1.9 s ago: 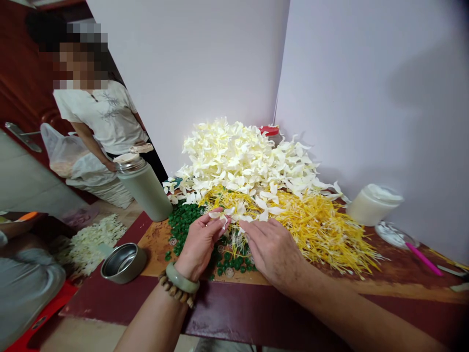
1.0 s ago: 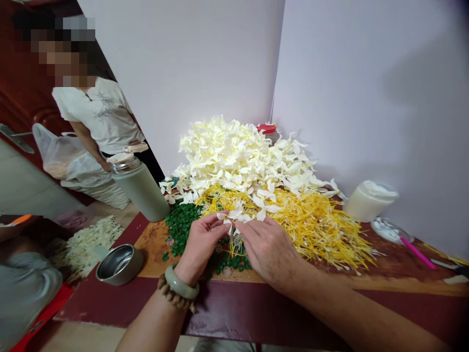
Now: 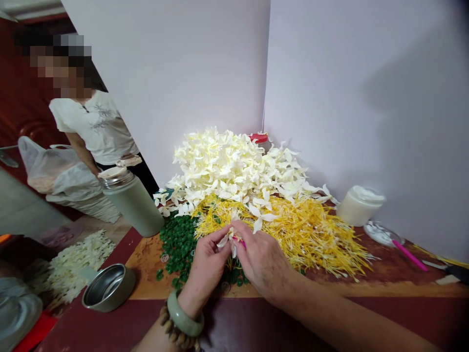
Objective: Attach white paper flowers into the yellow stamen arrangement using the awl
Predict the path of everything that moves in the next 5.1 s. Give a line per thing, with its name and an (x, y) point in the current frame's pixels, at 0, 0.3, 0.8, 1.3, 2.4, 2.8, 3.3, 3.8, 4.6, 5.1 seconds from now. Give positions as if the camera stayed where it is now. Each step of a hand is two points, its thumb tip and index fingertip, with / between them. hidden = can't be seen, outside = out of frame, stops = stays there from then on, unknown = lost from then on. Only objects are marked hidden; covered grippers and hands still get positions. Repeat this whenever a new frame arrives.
pink-handled awl: (240, 242) (236, 241) (242, 236) hidden (248, 240) (259, 240) (248, 238) hidden hidden (240, 240)
white paper flower: (232, 238) (228, 237) (235, 230) (259, 206) (238, 234) (236, 230) (232, 231) (231, 228) (230, 228) (233, 237)
left hand: (238, 240)/(237, 225) (239, 242)/(241, 230) (243, 247)/(239, 221) (233, 238)/(234, 233) (238, 239)/(240, 236) (214, 226)/(214, 226) (217, 227)/(217, 228) (222, 229)/(224, 226) (216, 227)/(218, 223) (237, 238)/(242, 231)
right hand: (239, 242)/(231, 225) (239, 245)/(229, 225) (242, 235)/(235, 214) (272, 207)/(262, 191) (250, 238)/(241, 213) (249, 238)/(239, 226) (249, 240)/(238, 230) (247, 245)/(234, 235) (248, 245)/(235, 232) (244, 244)/(232, 220)

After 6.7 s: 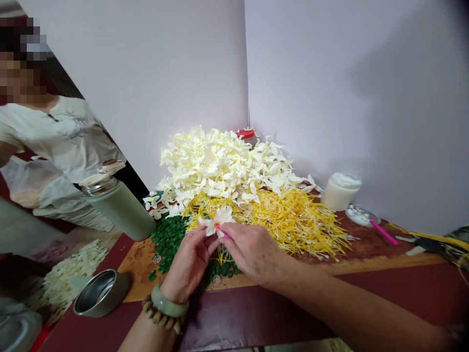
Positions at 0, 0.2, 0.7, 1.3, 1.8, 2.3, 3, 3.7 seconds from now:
pink-handled awl: (224, 233) (216, 226) (224, 224) (227, 222) (260, 196) (256, 201) (243, 212) (230, 223)
white paper flower: (218, 222) (214, 223) (220, 221) (222, 218) (249, 194) (246, 201) (232, 218) (224, 224)
left hand: (209, 228)/(214, 225) (210, 228)/(216, 226) (211, 226)/(217, 223) (208, 223)/(214, 223) (209, 226)/(209, 226) (231, 237)/(229, 234) (206, 223)/(209, 218) (203, 224)/(206, 216)
right hand: (223, 240)/(218, 234) (227, 240)/(221, 239) (231, 232)/(228, 235) (230, 226)/(229, 228) (259, 196)/(253, 200) (255, 203)/(250, 207) (244, 217)/(235, 221) (240, 228)/(230, 223)

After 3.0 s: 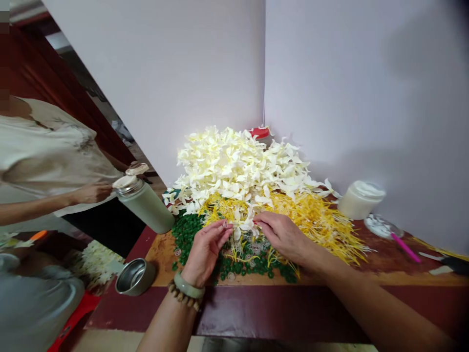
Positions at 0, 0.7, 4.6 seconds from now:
pink-handled awl: (258, 218) (245, 228) hidden
white paper flower: (247, 223) (239, 228) hidden
right hand: (258, 223)/(249, 226) (255, 234)/(245, 228) unknown

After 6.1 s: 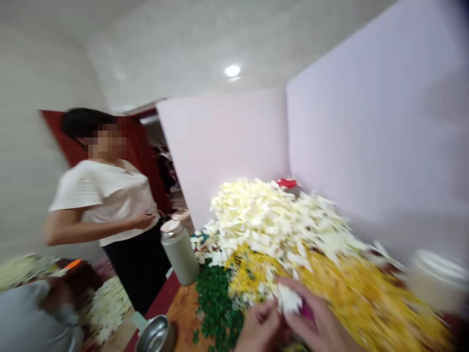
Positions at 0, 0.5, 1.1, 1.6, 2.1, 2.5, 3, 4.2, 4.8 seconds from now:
pink-handled awl: (306, 311) (362, 264) (399, 235) (368, 246) (337, 256) (314, 264) (323, 278) (298, 304) (278, 296)
white paper flower: (289, 299) (351, 248) (410, 241) (346, 233) (326, 231) (306, 255) (315, 263) (278, 290) (272, 295)
white three-petal paper piece: hidden (273, 285) (273, 285) (273, 285) (273, 285) (271, 283) (269, 281) (246, 274) (250, 277)
left hand: (270, 296)/(278, 294) (282, 309)/(287, 306) (284, 311)/(290, 309) (285, 314)/(291, 310) (285, 314)/(290, 310) (276, 295)/(280, 284) (268, 283)/(267, 277) (244, 273)/(246, 268) (250, 281)/(249, 269)
right hand: (291, 294)/(286, 273) (356, 253)/(343, 235) (388, 230)/(390, 235) (338, 236)/(342, 230) (325, 240)/(322, 228) (294, 263)/(300, 249) (297, 271)/(301, 251) (293, 297)/(280, 272) (286, 305)/(283, 310)

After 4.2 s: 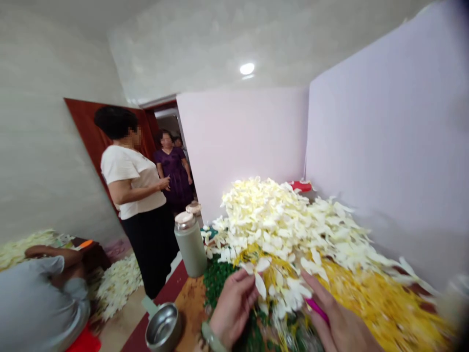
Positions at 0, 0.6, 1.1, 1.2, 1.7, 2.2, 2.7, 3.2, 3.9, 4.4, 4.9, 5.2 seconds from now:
pink-handled awl: (317, 310) (295, 299) (289, 302) (287, 303) (285, 299) (286, 295) (265, 269) (275, 282) (291, 304) (283, 291) (281, 286) (291, 298)
white paper flower: (295, 293) (289, 298) (283, 291) (283, 294) (281, 293) (284, 293) (263, 271) (283, 292) (278, 296) (279, 290) (279, 287) (286, 297)
white three-petal paper piece: (256, 273) (260, 275) (271, 285) (271, 295) hidden hidden hidden hidden hidden hidden hidden hidden
left hand: (257, 272)/(259, 266) (262, 280)/(261, 268) (274, 292)/(271, 274) (279, 302)/(277, 281) (281, 297)/(281, 285) (288, 303)/(292, 301) (263, 282)/(263, 272) (272, 285)/(273, 267) (294, 315)/(292, 297) (287, 304)/(289, 289) (285, 303)/(287, 290) (295, 316)/(296, 295)
right hand: (311, 303)/(298, 275) (305, 310)/(300, 314) (297, 318)/(290, 315) (295, 324)/(286, 315) (295, 321)/(284, 307) (293, 308)/(287, 309) (312, 288)/(304, 289) unknown

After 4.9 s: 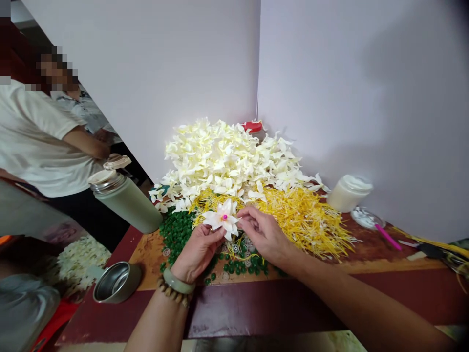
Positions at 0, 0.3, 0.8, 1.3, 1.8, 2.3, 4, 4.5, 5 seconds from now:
pink-handled awl: (225, 218) (233, 224) (233, 230) (223, 224) (232, 223) (226, 223) (224, 236) (226, 238) (228, 239)
pink-handled glue pick: (387, 236) (387, 236) (387, 236) (387, 236) (387, 236) (387, 236) hidden hidden (432, 185)
left hand: (228, 229)/(231, 220) (235, 236)/(238, 221) (237, 239)/(239, 224) (231, 232)/(231, 222) (239, 242)/(238, 223) (205, 215)/(218, 212) (219, 219)/(222, 224) unknown
right hand: (240, 222)/(236, 221) (241, 222)/(240, 227) (241, 223)/(239, 228) (242, 224)/(237, 218) (236, 232)/(233, 231) (232, 238)/(227, 235) unknown

